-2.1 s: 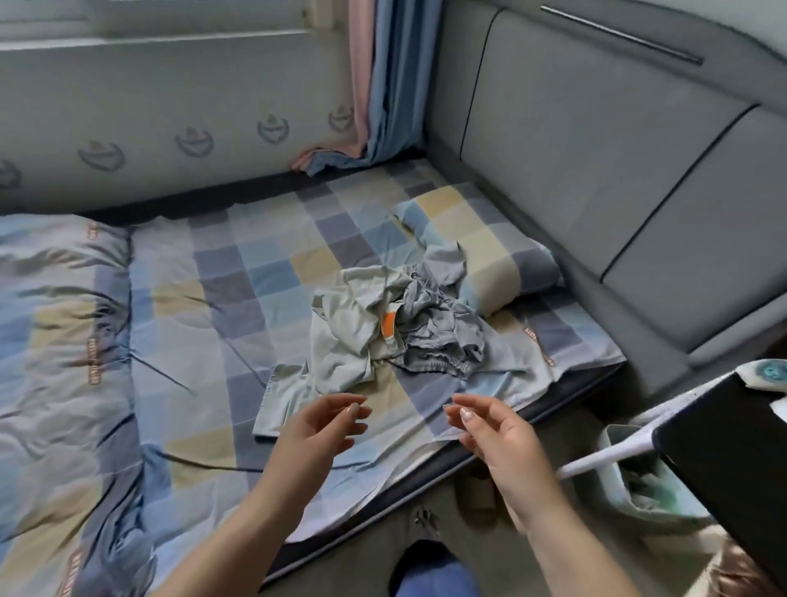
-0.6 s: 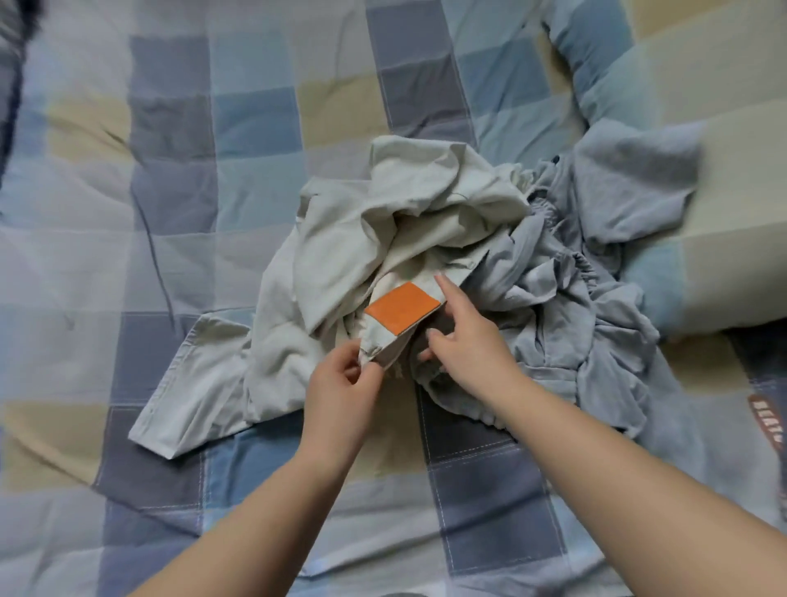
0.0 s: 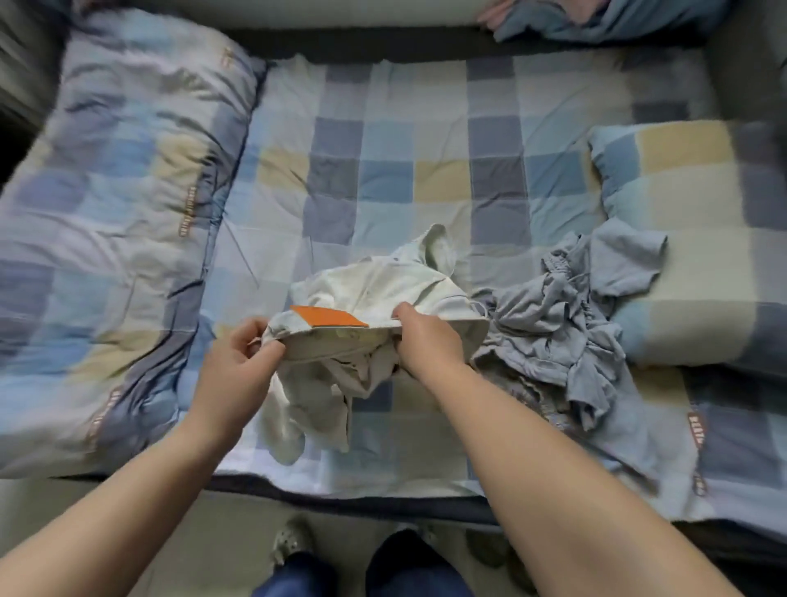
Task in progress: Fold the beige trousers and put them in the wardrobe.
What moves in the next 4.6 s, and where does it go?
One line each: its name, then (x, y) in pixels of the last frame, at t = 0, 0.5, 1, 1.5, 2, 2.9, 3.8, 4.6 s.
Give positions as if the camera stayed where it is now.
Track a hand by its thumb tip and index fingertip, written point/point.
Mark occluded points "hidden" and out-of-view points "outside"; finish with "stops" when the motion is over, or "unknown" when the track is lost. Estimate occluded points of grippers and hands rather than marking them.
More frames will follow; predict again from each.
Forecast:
beige trousers: (369, 326) (98, 480) outside hidden hidden hidden outside outside
left hand: (279, 350)/(295, 342) outside unknown
right hand: (409, 335)/(397, 317) (266, 411)/(257, 388) outside/(6, 153) unknown

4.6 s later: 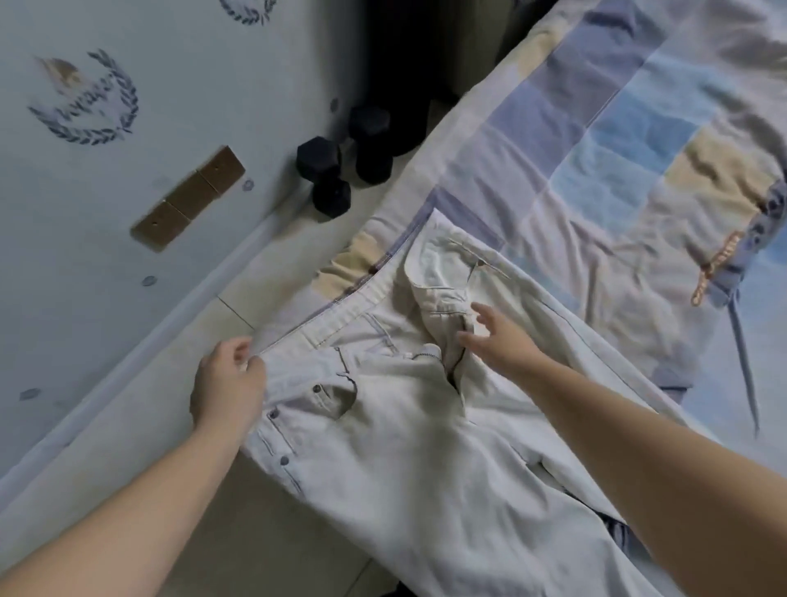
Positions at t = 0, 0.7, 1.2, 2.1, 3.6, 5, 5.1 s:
beige trousers: (473, 462) (472, 455) (458, 437) (558, 454) outside (705, 480) (712, 463)
left hand: (251, 361)/(249, 344) (394, 374)/(373, 368) (348, 323)/(367, 302) (620, 447)/(645, 445) outside outside outside
right hand: (455, 338)/(471, 307) (454, 326)/(461, 332) (464, 320)/(469, 314) (723, 552)/(731, 529) outside outside outside

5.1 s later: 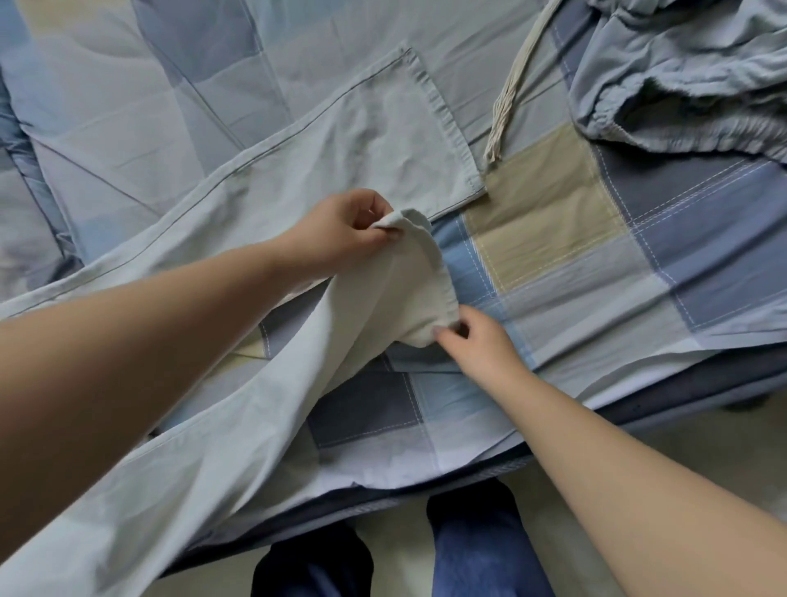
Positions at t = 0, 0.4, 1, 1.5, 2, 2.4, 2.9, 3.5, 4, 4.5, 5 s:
beige trousers: (209, 246) (260, 249) (293, 231) (171, 387) (171, 387) (171, 387) (171, 387) (86, 451) outside (73, 362) (42, 358)
left hand: (393, 232)/(392, 231) (456, 252)/(451, 250) (477, 236)/(469, 223) (425, 247)/(430, 225) (207, 477)/(202, 456) outside outside outside outside outside outside
right hand: (435, 324)/(436, 329) (512, 403)/(510, 400) (553, 380)/(550, 387) (574, 387)/(573, 357) (379, 470)/(368, 451) outside outside outside outside outside outside

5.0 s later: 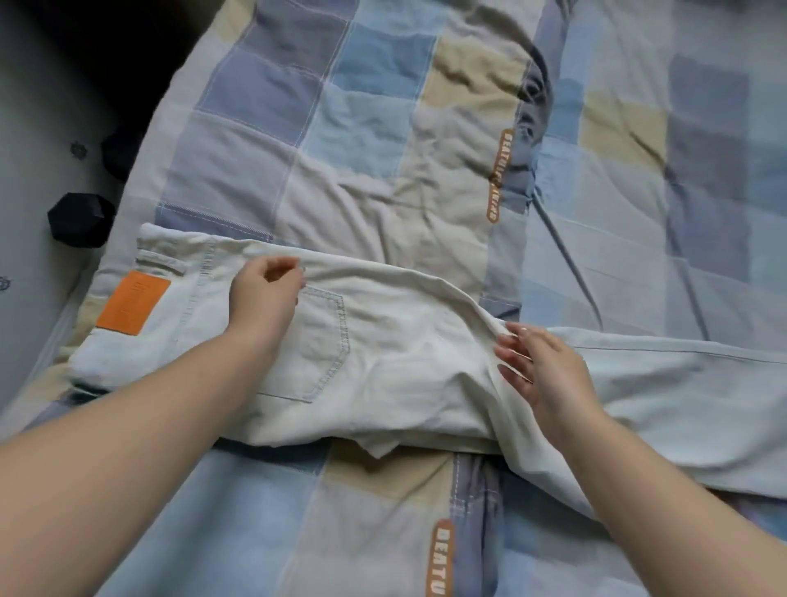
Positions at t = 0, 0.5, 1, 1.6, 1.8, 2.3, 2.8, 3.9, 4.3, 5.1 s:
beige trousers: (467, 375) (467, 375) (603, 423) (725, 455) outside (694, 397) (687, 408) (584, 411) (524, 399) (512, 431)
left hand: (296, 268)/(299, 260) (617, 532)/(624, 529) outside outside outside outside (721, 471)/(736, 484) (564, 511)/(560, 500) (405, 471)/(403, 466) (357, 446)/(357, 442)
right hand: (521, 330)/(507, 325) outside outside outside outside outside outside (587, 481)/(584, 484) (468, 477)/(472, 482) (454, 568)/outside

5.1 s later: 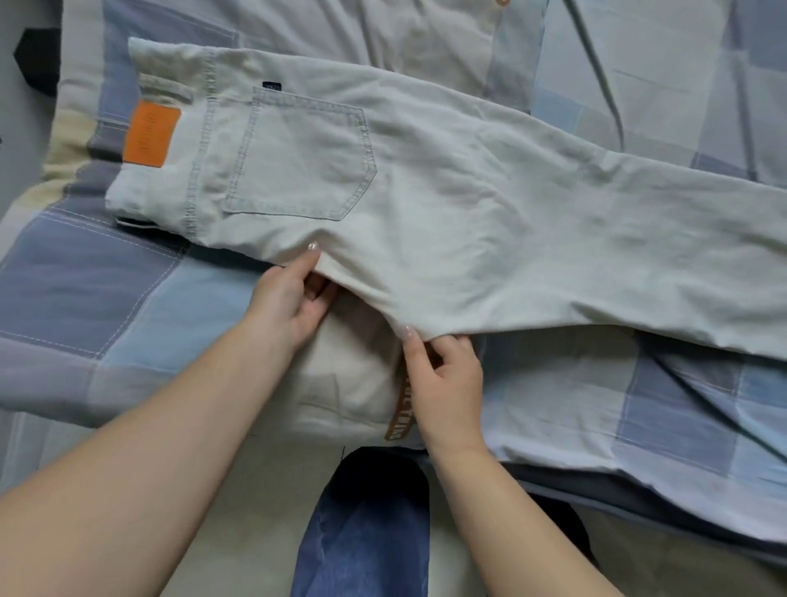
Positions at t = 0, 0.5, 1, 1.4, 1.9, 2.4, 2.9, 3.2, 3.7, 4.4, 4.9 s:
beige trousers: (473, 215) (478, 227) (464, 248) (456, 215) (354, 252) (375, 238) (513, 206) (584, 217) (742, 280) outside outside
left hand: (324, 247)/(323, 241) (258, 237)/(249, 242) (214, 231)/(220, 233) (211, 217)/(213, 225) (176, 201)/(189, 193) (241, 172)/(226, 93) (585, 356)/(629, 316) (561, 325)/(545, 302) (614, 329)/(635, 299) (622, 309)/(628, 307) (596, 334)/(601, 342)
right hand: (405, 329)/(395, 352) (408, 333)/(395, 364) (409, 379)/(407, 381) (304, 257)/(302, 260) (178, 148)/(204, 102) outside/(219, 87) (555, 66)/(535, 73) (777, 150)/(752, 138) outside outside (715, 398)/(742, 381)

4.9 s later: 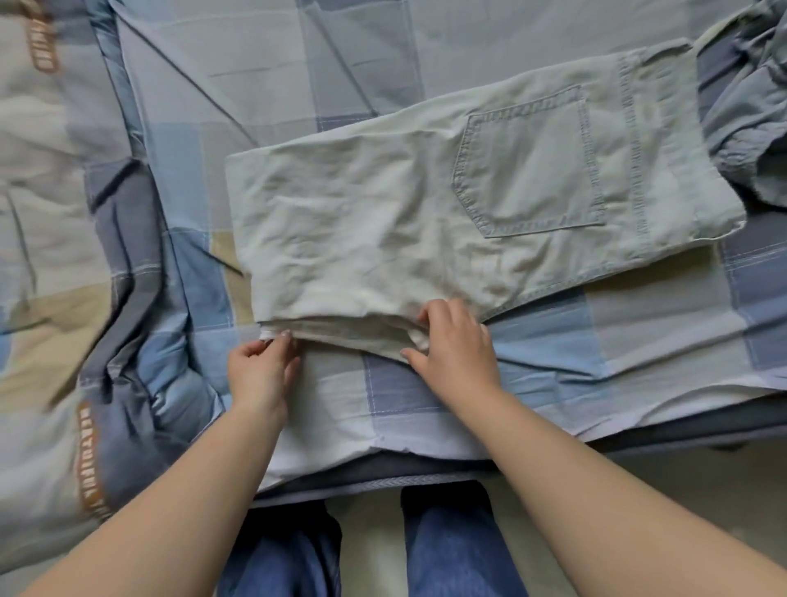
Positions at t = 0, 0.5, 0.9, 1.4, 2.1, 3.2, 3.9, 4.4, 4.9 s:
beige trousers: (461, 203) (446, 219) (435, 220) (454, 220) (467, 211) (428, 225) (414, 224) (424, 223) (424, 228)
left hand: (285, 333)/(280, 341) (300, 247)/(300, 226) (332, 147)/(341, 136) (398, 136)/(405, 132) (403, 120)/(411, 123) (274, 173)/(261, 172) (254, 187)/(223, 157) (265, 242)/(264, 250) (265, 288)/(271, 289)
right hand: (401, 346)/(421, 318) (424, 372)/(419, 359) (425, 379)/(417, 371) (423, 392)/(413, 376) (428, 302)/(419, 285) (282, 285)/(286, 293) (248, 328)/(250, 336) (313, 344)/(303, 342) (359, 365)/(347, 372)

